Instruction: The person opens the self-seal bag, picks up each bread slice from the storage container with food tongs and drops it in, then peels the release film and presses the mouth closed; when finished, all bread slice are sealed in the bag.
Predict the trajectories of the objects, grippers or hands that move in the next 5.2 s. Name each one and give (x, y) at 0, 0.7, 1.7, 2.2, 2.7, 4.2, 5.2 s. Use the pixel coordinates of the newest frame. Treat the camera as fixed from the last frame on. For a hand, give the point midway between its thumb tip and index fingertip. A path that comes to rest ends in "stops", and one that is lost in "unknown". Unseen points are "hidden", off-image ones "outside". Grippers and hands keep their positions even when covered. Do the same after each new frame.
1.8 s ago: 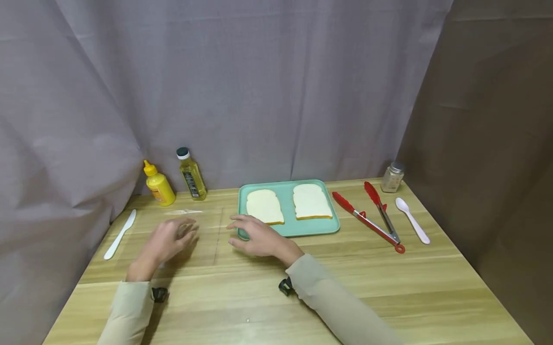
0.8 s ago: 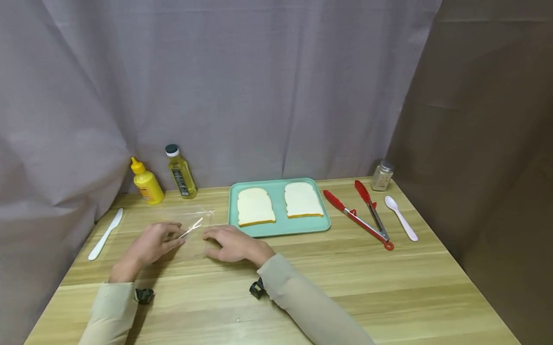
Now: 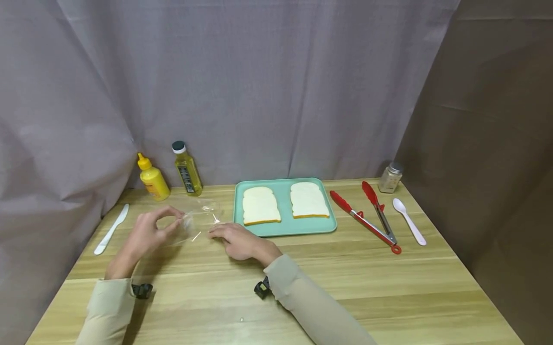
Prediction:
red and steel food tongs: (371, 217) (371, 217) (371, 217) (371, 217) (371, 217) (356, 215) (327, 224)

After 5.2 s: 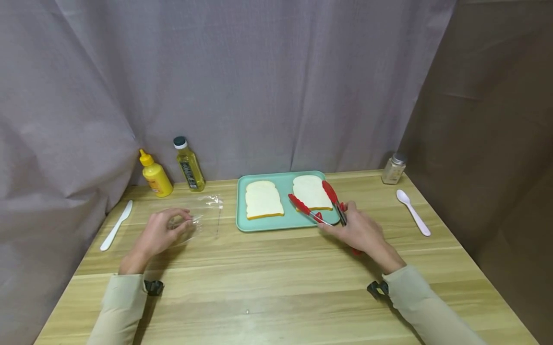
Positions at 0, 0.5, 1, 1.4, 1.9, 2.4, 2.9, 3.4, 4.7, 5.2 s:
red and steel food tongs: (330, 217) (329, 217) (330, 215) (327, 212) (328, 212) (332, 206) stops
right hand: (341, 217) (340, 217) (340, 214) (337, 210) (335, 214) (342, 205) (340, 211) (340, 204) stops

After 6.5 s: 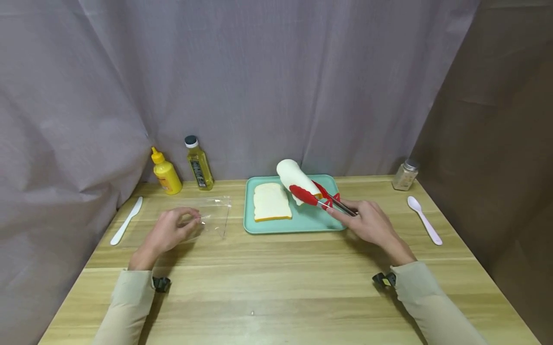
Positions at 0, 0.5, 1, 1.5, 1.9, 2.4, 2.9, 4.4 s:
red and steel food tongs: (334, 203) (303, 208) (284, 214) (269, 214) (262, 211) (258, 213) (248, 216) (232, 213)
white bread slice: (297, 181) (261, 192) (242, 209) (230, 213) (223, 211) (217, 215) (210, 220) (198, 217)
left hand: (210, 219) (207, 212) (206, 211) stops
right hand: (340, 205) (312, 209) (294, 216) (279, 215) (272, 212) (268, 215) (258, 218) (240, 213)

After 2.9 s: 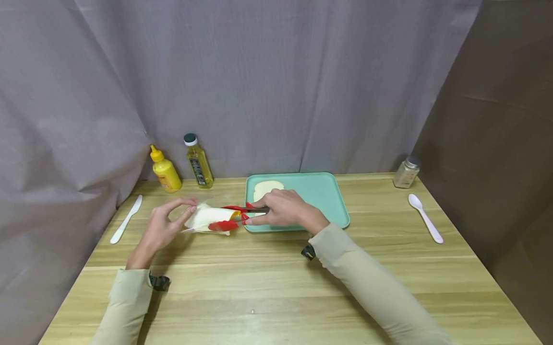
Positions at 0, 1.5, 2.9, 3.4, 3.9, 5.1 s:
red and steel food tongs: (248, 215) (232, 212) (227, 210) (229, 213) (231, 213) (234, 216)
white bread slice: (210, 218) (198, 215) (194, 213) (196, 211) stops
right hand: (258, 217) (240, 212) (238, 212) (237, 212) (241, 211) (244, 215)

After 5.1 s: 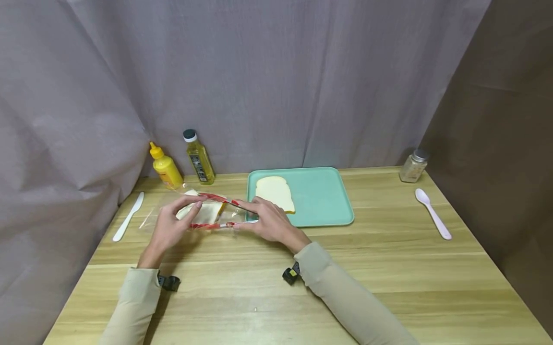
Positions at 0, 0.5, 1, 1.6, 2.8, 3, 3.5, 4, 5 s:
red and steel food tongs: (235, 214) (237, 214) (236, 214) (240, 212) (269, 212) (285, 211) (297, 208) (300, 211) (312, 209)
white bread slice: (200, 210) (200, 218) stops
right hand: (245, 213) (248, 212) (247, 214) (250, 212) (281, 212) (296, 211) (308, 207) (313, 211) (326, 208)

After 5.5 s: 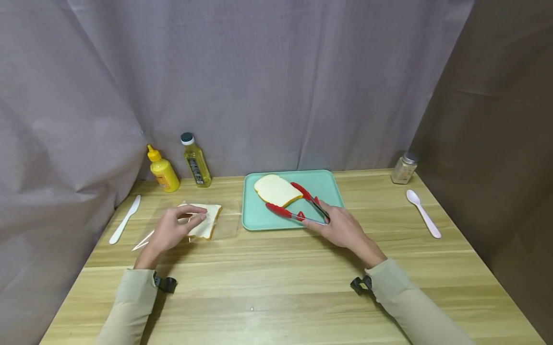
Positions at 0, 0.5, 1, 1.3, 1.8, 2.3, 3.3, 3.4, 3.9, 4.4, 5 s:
red and steel food tongs: (308, 210) (310, 209) (313, 210) (311, 209) (307, 206) (312, 204) (312, 208) (310, 211) (305, 218) (299, 225) (289, 225)
white bread slice: (277, 191) (277, 190) (277, 193) (277, 192) (274, 190) (276, 189) (264, 196) (260, 200) (252, 212) (246, 224) (236, 223)
right hand: (320, 210) (321, 209) (323, 208) (320, 208) (317, 205) (323, 203) (323, 209) (321, 211) (317, 217) (312, 223) (301, 223)

